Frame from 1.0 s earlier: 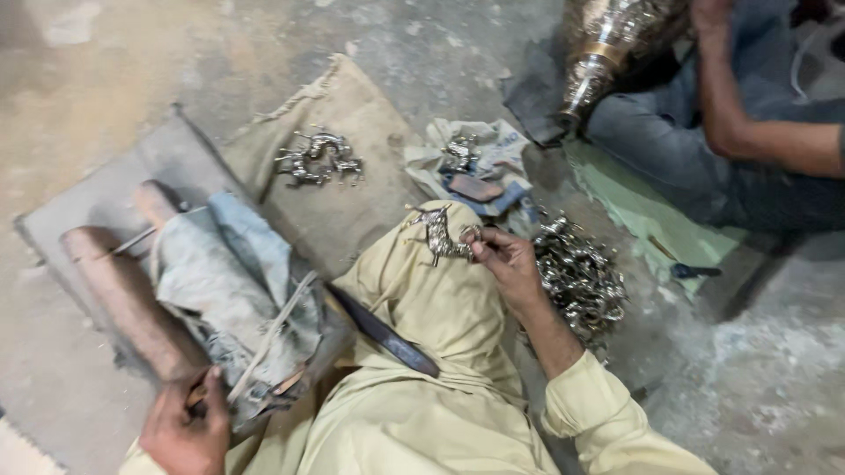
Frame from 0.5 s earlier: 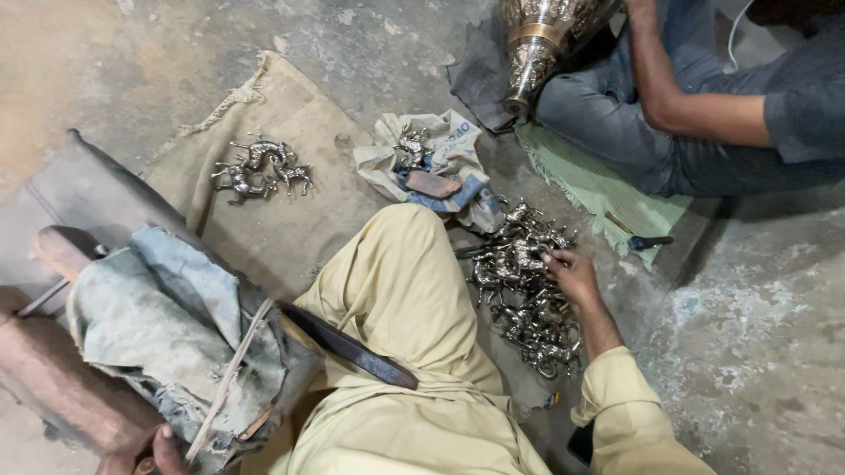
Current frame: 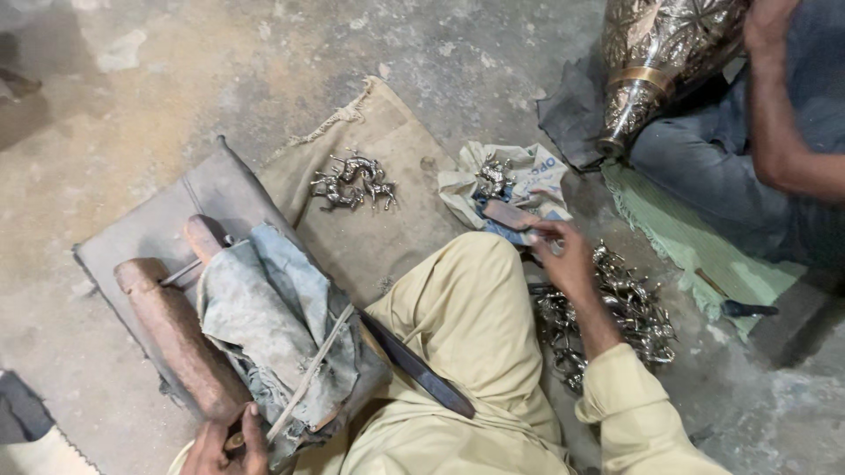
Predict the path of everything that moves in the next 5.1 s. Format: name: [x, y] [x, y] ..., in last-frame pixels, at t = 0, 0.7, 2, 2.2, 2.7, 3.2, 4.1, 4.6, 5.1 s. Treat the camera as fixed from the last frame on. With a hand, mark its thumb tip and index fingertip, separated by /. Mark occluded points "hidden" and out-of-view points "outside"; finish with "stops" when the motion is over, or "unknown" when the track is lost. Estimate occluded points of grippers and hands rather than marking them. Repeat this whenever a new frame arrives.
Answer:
silver horse figurine: [337, 193] [334, 187] [283, 308] [247, 379] [244, 390] stops
thin grey strap with wooden handle: [310, 372] [323, 372] [306, 385] [288, 412] [303, 385] [311, 376] [312, 378] [303, 386] [283, 414]
left hand: [249, 408]/[242, 406] [251, 401]/[243, 400] [255, 414]/[247, 421] [238, 429]/[230, 432] [244, 423]/[238, 433] [242, 417]/[238, 425] [243, 418]/[240, 428] [239, 420]/[233, 427] [251, 422]/[240, 428]
right hand: [530, 238]/[534, 222] [338, 208]/[339, 177] [326, 326]/[320, 326] [292, 372]/[280, 367] [406, 278]/[401, 267] [501, 328]/[507, 294] [588, 347]/[630, 308] [590, 326]/[628, 295] [282, 373]/[284, 352]

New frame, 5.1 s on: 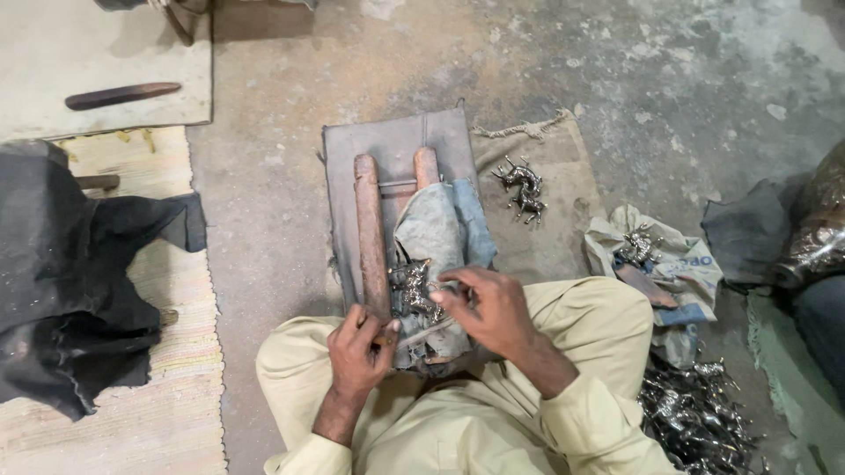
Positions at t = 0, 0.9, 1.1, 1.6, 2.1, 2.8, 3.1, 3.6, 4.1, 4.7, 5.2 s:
thin grey strap with wooden handle: [425, 331] [483, 345] [478, 330] [421, 300] [458, 323] [414, 320] [413, 308] [416, 291] [417, 328] [424, 318] [387, 295]
left hand: [397, 323]/[388, 323] [465, 383]/[468, 365] [470, 361]/[471, 336] [403, 316]/[394, 302] [441, 365]/[447, 351] [363, 323]/[352, 314] [383, 302]/[371, 306] [390, 277]/[378, 271] [369, 323]/[362, 325] [388, 324]/[387, 304] [361, 299]/[352, 283]
right hand: [444, 299]/[448, 285] [465, 295]/[451, 278] [475, 291]/[454, 283] [447, 297]/[448, 287] [461, 280]/[467, 298] [467, 287]/[472, 300] [464, 285]/[471, 298] [456, 293]/[461, 296] [457, 288]/[465, 298] [454, 295]/[456, 295] [462, 287]/[453, 293]

